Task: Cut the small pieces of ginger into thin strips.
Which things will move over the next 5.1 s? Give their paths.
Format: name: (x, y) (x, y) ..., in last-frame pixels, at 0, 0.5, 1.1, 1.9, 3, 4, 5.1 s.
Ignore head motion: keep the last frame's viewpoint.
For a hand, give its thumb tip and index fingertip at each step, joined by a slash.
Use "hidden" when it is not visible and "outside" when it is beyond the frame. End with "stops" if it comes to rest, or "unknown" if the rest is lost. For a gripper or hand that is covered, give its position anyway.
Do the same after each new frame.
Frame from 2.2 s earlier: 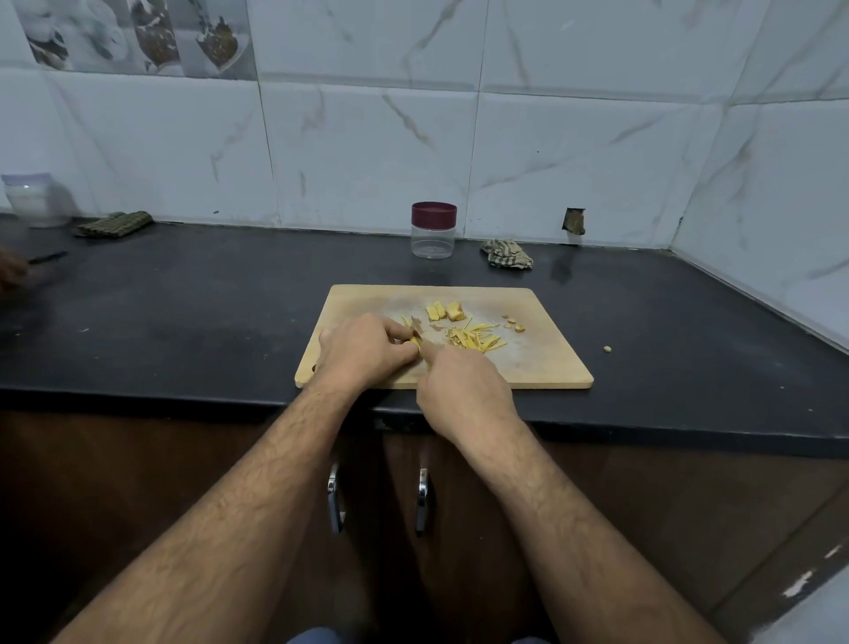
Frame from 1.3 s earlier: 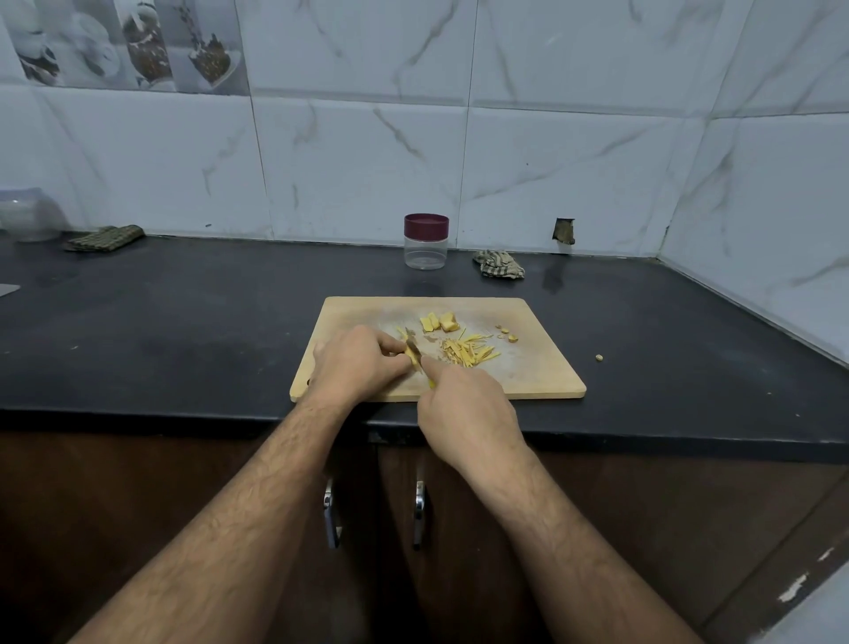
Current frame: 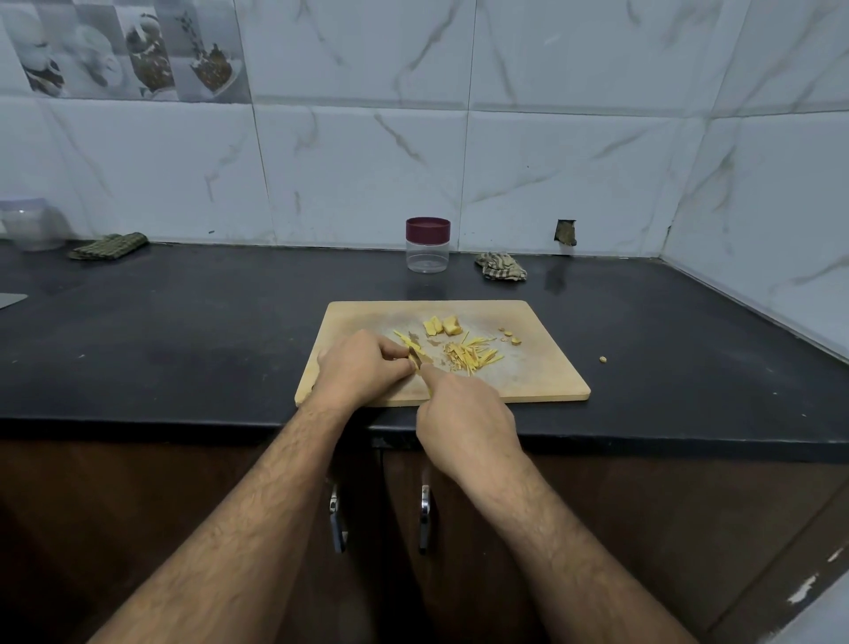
small knife with yellow handle: (418, 364) (418, 367) (428, 367) (416, 359) (413, 358) (441, 377) (418, 362)
left hand: (407, 359)/(417, 360) (410, 357)/(416, 353) (411, 361)/(410, 358) (407, 354)/(393, 357) (408, 362)/(402, 361) stops
right hand: (438, 394)/(419, 349) (439, 404)/(417, 366) (445, 396)/(432, 354) (435, 393)/(419, 356) (433, 396)/(418, 367) (458, 401)/(439, 373) (431, 383)/(417, 353)

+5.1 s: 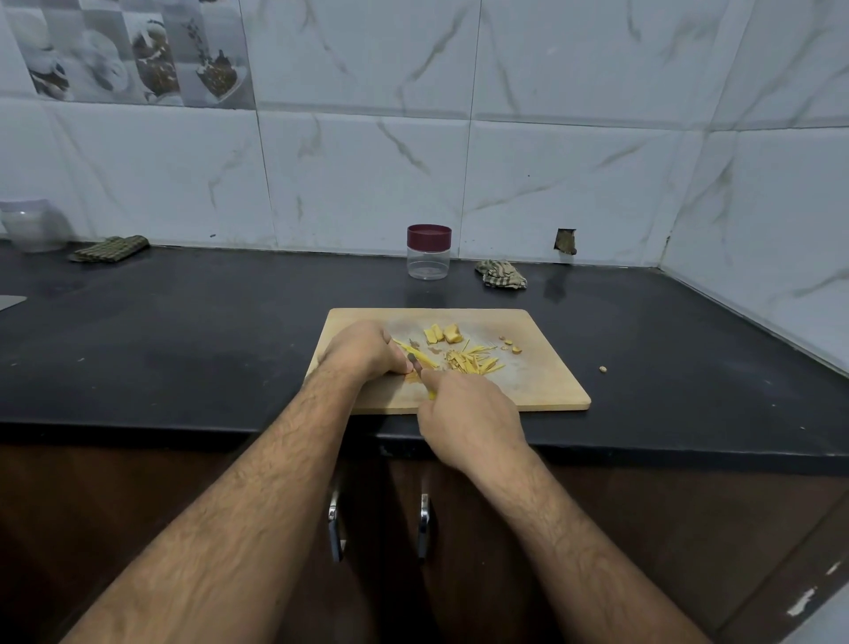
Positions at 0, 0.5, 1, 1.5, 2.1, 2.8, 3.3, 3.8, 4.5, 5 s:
small knife with yellow handle: (419, 370) (419, 373) (448, 397) (401, 371) (429, 368) (433, 355) (432, 352) (456, 366) (454, 358) (461, 359)
ginger slice: (413, 355) (415, 357) (416, 358) (409, 352) (436, 360) hidden hidden hidden hidden hidden
ginger slice: (438, 333) (438, 333) (438, 333) (438, 333) (438, 333) (438, 333) (438, 333) (438, 333) (435, 334) (416, 334)
left hand: (414, 368)/(401, 369) (412, 367)/(398, 367) (411, 368)/(398, 369) (371, 331)/(371, 357) (364, 325)/(359, 353) (365, 326)/(362, 356) (365, 326)/(363, 354) (366, 328)/(366, 355) (367, 331)/(366, 358) (375, 333)/(375, 357)
right hand: (433, 392)/(418, 361) (441, 408)/(421, 380) (460, 412)/(449, 385) (425, 393)/(412, 379) (441, 402)/(434, 395) (450, 375)/(448, 363) (431, 370)/(430, 371) (466, 386)/(462, 374) (465, 376)/(462, 367) (470, 374)/(469, 365)

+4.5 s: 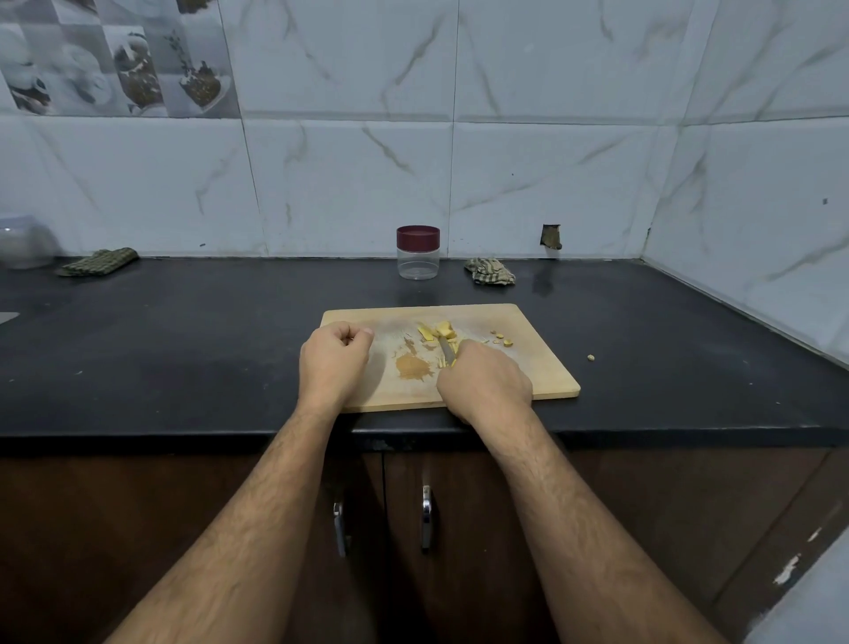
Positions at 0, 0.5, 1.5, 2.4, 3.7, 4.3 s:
small knife with yellow handle: (448, 353) (455, 353) (472, 334) (464, 332) (421, 368) (413, 357)
ginger slice: (426, 335) (427, 333) hidden hidden (411, 370) (408, 367)
ginger slice: (430, 331) (410, 332) stops
left hand: (363, 331)/(363, 357) (370, 332)/(372, 356) (411, 335)/(424, 312) (409, 356)/(419, 334) (410, 367)/(405, 358) (409, 367)/(405, 361)
right hand: (460, 369)/(456, 361) (465, 367)/(464, 359) (470, 347)/(471, 347) (469, 346)/(470, 344) (432, 379)/(417, 358) (427, 382)/(406, 360)

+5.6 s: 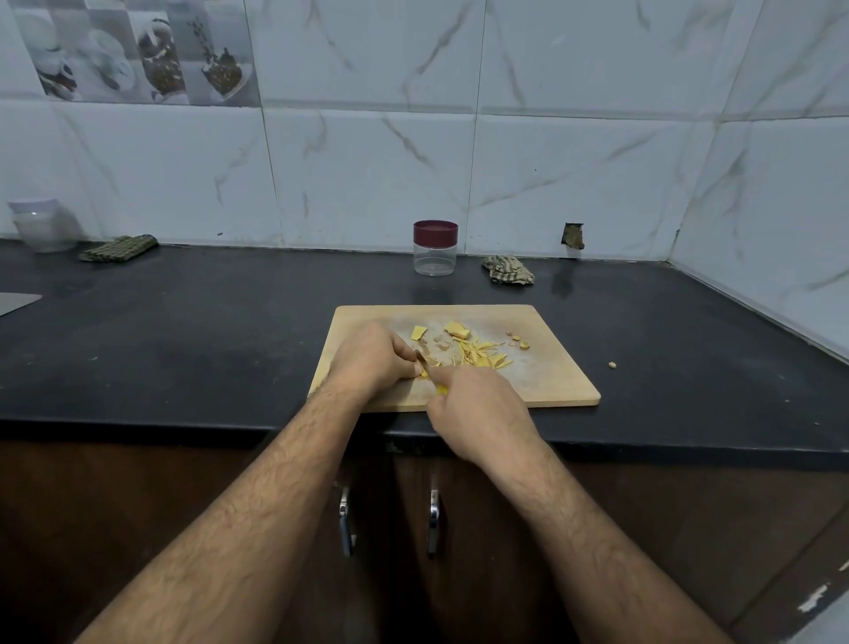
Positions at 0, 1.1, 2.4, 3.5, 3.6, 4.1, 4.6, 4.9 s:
small knife with yellow handle: (430, 370) (430, 372) (436, 380) (425, 369) (425, 368) (425, 369) (440, 385) (446, 391)
left hand: (418, 367)/(419, 358) (417, 366)/(418, 359) (418, 368)/(415, 365) (408, 364)/(403, 366) stops
right hand: (440, 387)/(426, 357) (442, 395)/(426, 360) (447, 396)/(430, 359) (444, 394)/(424, 359) (444, 394)/(424, 359) (443, 393)/(424, 359) (463, 414)/(438, 380) (465, 413)/(443, 377)

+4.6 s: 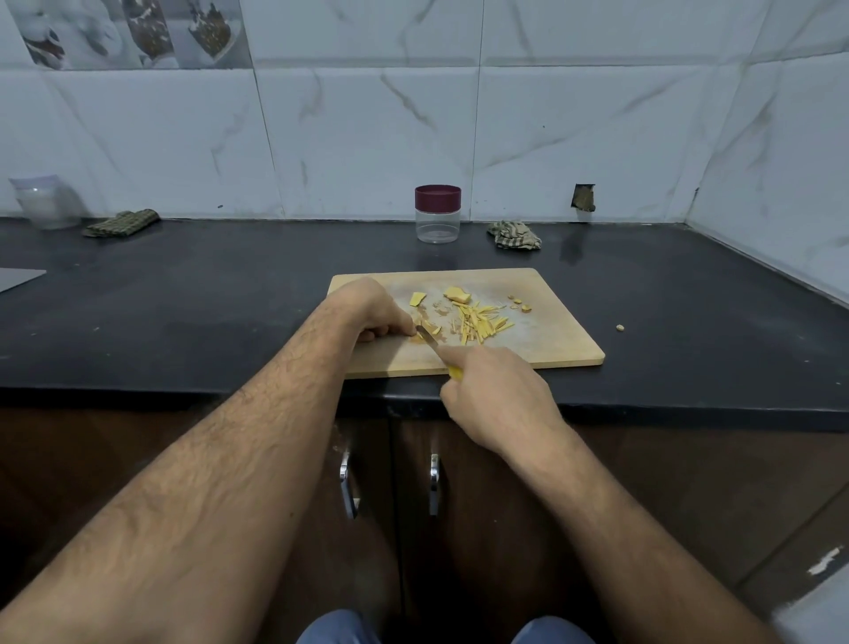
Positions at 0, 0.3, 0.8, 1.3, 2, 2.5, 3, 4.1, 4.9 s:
small knife with yellow handle: (436, 348) (443, 353) (458, 342) (435, 336) (461, 339) (454, 325) (448, 313) (435, 326) (424, 327)
ginger slice: (421, 329) (421, 331) (422, 327) (452, 330) hidden hidden hidden hidden hidden
ginger slice: (418, 299) (418, 299) (418, 299) (418, 299) (418, 299) (418, 299) hidden (416, 326) (416, 325)
left hand: (416, 331)/(397, 327) (415, 333)/(397, 330) (387, 315)/(385, 327) (365, 303)/(373, 319) (368, 304)/(377, 321) (377, 302)/(381, 313) (424, 296)/(425, 296) (413, 327)/(411, 319) (417, 331)/(411, 322)
right hand: (460, 376)/(435, 343) (462, 375)/(441, 339) (479, 357)/(458, 326) (454, 361)/(436, 332) (481, 356)/(464, 330) (473, 345)/(463, 340) (459, 333)/(458, 347) (461, 351)/(453, 348) (444, 376)/(438, 354)

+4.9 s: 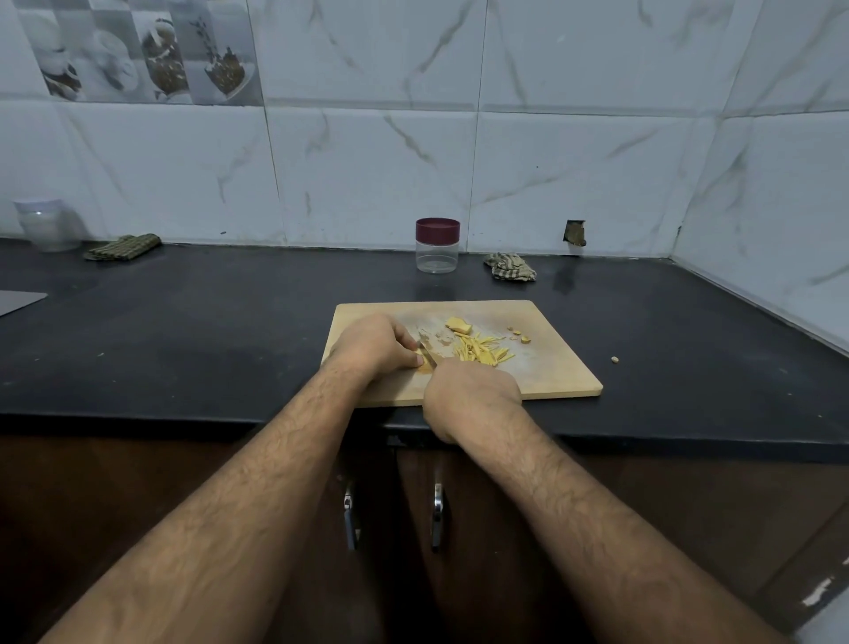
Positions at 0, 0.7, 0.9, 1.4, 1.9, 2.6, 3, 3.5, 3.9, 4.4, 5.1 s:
small knife with yellow handle: (431, 359) (442, 364) (436, 361) (437, 370) (439, 367) (447, 384) (442, 367) (429, 361) (450, 388) (434, 366) (455, 390)
right hand: (451, 406)/(443, 384) (466, 401)/(459, 391) (459, 400)/(451, 386) (457, 410)/(447, 393) (465, 407)/(455, 392) (472, 421)/(462, 405) (466, 400)/(458, 387) (453, 388)/(444, 381) (476, 429)/(466, 412) (456, 400)/(449, 386) (475, 418)/(472, 415)

